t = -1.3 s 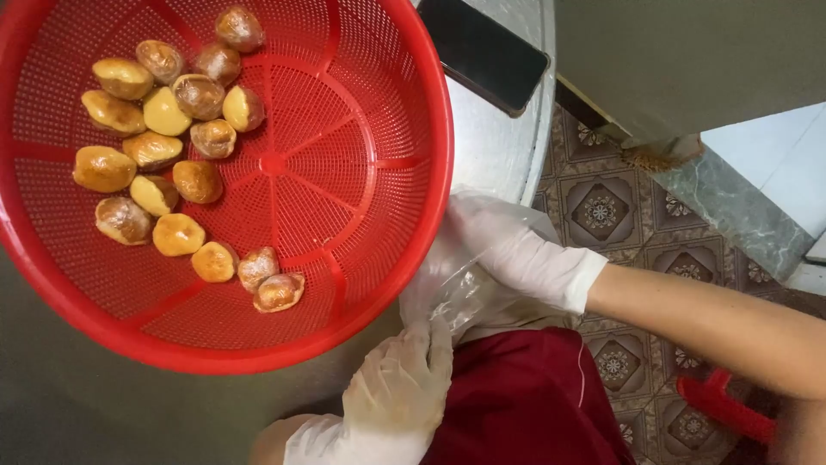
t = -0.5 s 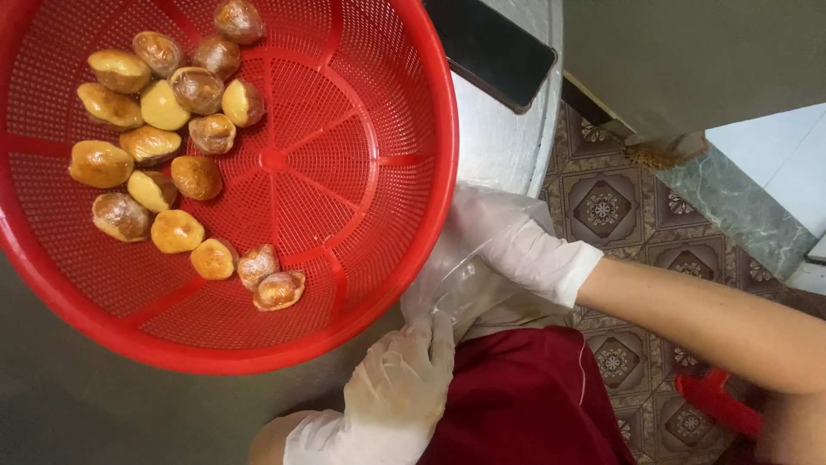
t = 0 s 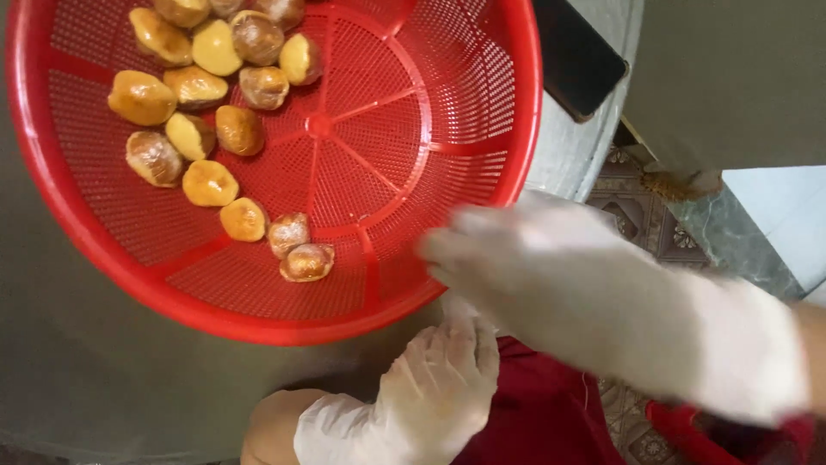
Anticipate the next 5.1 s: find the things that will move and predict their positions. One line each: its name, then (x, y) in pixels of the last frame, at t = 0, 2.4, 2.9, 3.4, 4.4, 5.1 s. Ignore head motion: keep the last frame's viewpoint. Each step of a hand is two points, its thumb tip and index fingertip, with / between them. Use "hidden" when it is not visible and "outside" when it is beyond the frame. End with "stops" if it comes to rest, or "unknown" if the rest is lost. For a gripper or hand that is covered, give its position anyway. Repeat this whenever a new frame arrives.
clear plastic bag: (462, 310) (534, 234) (539, 222) (532, 231) (514, 263) (520, 245)
yellow and brown pastry: (301, 59) (301, 59) (301, 59) (301, 59) (308, 110) hidden
left hand: (467, 336)/(479, 320) (475, 299)/(465, 320) (474, 301)/(462, 298) (470, 304)/(474, 307) (472, 311)/(477, 307) (457, 319)/(469, 296)
right hand: (484, 284)/(447, 271) (545, 186)/(544, 203) (580, 200)/(565, 194) (552, 203)/(542, 215) (301, 136)/(288, 93) (513, 222)/(483, 213)

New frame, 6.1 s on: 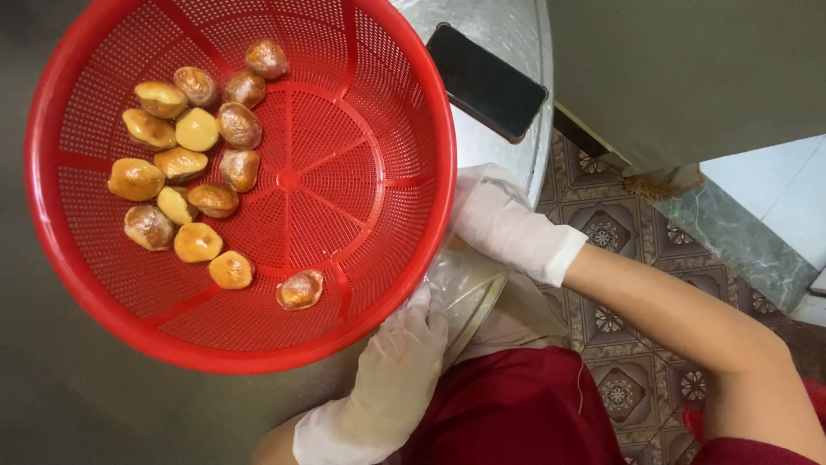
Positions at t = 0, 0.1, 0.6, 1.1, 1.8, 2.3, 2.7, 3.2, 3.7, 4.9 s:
clear plastic bag: (465, 258) (467, 260) (470, 259) (470, 253) (470, 252) (471, 253) (473, 247) (476, 245) (478, 241) (468, 230)
left hand: (418, 317)/(431, 290) (421, 313)/(431, 290) (425, 317)/(434, 296) (427, 317)/(436, 300) (426, 314)/(437, 300) (429, 324)/(440, 299) (432, 317)/(438, 290) (426, 329)/(446, 296) (447, 327)/(466, 296) (437, 230)/(444, 224)
right hand: (457, 215)/(453, 229) (465, 223)/(461, 228) (459, 216)/(460, 236) (448, 237)/(471, 220) (506, 201)/(497, 200) (447, 206)/(463, 220) (430, 205)/(456, 217) (437, 223)/(468, 219) (450, 216)/(478, 222) (466, 195)/(456, 224)

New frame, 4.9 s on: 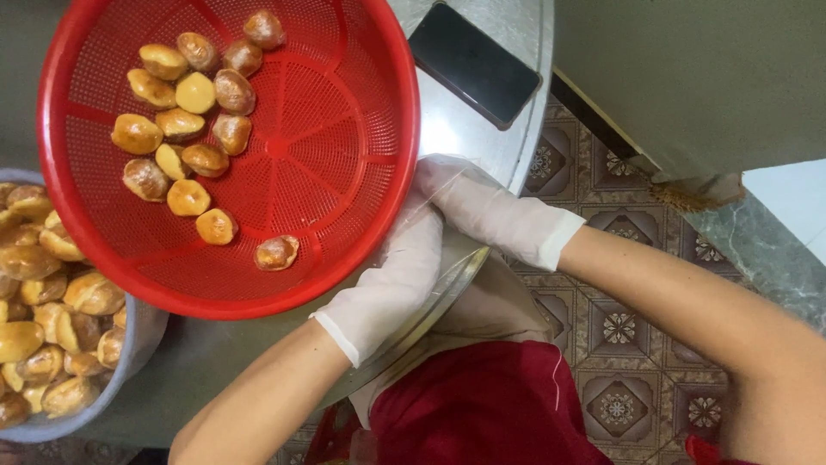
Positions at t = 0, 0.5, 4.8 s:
clear plastic bag: (432, 213) (429, 217) (362, 307)
left hand: (416, 213)/(424, 208) (403, 230)/(412, 217) (229, 218)/(231, 223)
right hand: (404, 173)/(399, 201) (398, 188)/(389, 186) (444, 344)/(389, 320)

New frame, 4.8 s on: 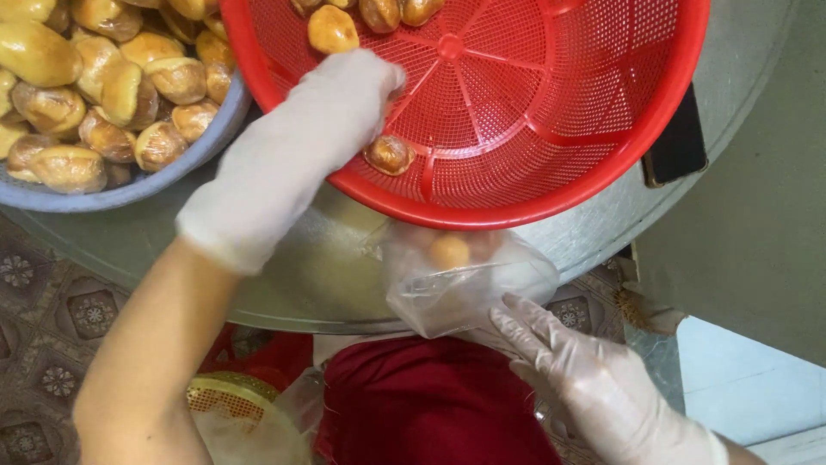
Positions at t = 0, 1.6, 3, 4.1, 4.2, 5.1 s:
left hand: (391, 106)/(384, 111) (474, 294)/(473, 280) (458, 269)/(465, 279) (434, 281)/(414, 265) (448, 252)/(433, 247) (427, 239)/(440, 226)
right hand: (527, 358)/(500, 309) (485, 331)/(480, 303) (482, 336)/(479, 323) (499, 336)/(489, 325) (497, 341)/(488, 327) (506, 339)/(498, 324)

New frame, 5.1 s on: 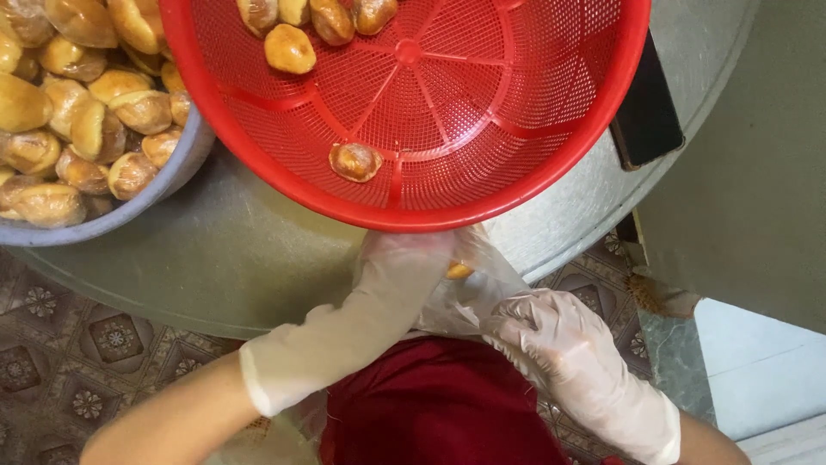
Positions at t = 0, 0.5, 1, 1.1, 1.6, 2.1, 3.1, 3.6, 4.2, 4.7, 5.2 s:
clear plastic bag: (449, 282) (450, 284) (440, 282) (439, 283) (443, 278) (448, 278) (448, 281) (451, 281) (443, 283) (461, 283) (472, 286)
left hand: (414, 241)/(427, 227) (420, 262)/(449, 228) (320, 155)/(364, 135) (365, 193)/(409, 191) (420, 275)/(423, 273) (412, 268)/(418, 266) (414, 224)/(436, 203) (405, 282)/(420, 278) (421, 290)/(362, 241) (397, 301)/(414, 265) (407, 303)/(407, 257)
right hand: (496, 334)/(487, 320) (497, 334)/(485, 320) (495, 337)/(487, 321) (491, 337)/(487, 323) (493, 341)/(478, 325) (489, 337)/(480, 326) (488, 336)/(483, 326) (492, 336)/(486, 324) (514, 345)/(506, 314) (530, 352)/(504, 325) (506, 140)/(488, 110)

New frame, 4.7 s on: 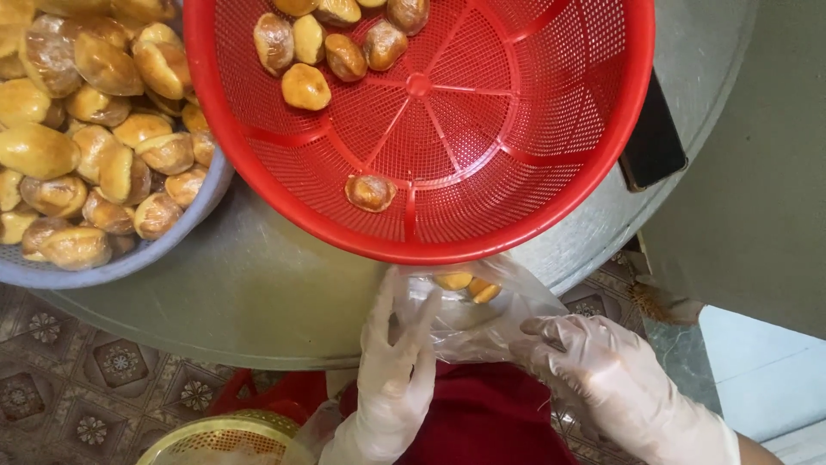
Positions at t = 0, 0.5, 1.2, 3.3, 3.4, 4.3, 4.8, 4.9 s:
clear plastic bag: (475, 307) (487, 312) (494, 315) (492, 306) (486, 306) (501, 315) stops
golden-brown oval pastry: (345, 57) (345, 57) (345, 57) (345, 57) (345, 57) (350, 60) (355, 96) (356, 102)
left hand: (413, 328)/(431, 294) (423, 329)/(423, 287) (436, 335)/(433, 294) (423, 330)/(418, 286) (421, 332)/(417, 287) (436, 333)/(433, 291) stops
right hand: (546, 373)/(518, 347) (517, 171)/(498, 142) (422, 45)/outside (450, 289)/(449, 274) (460, 303)/(442, 258) (350, 68)/(338, 61) (364, 120)/(340, 66) (354, 137)/(343, 97)

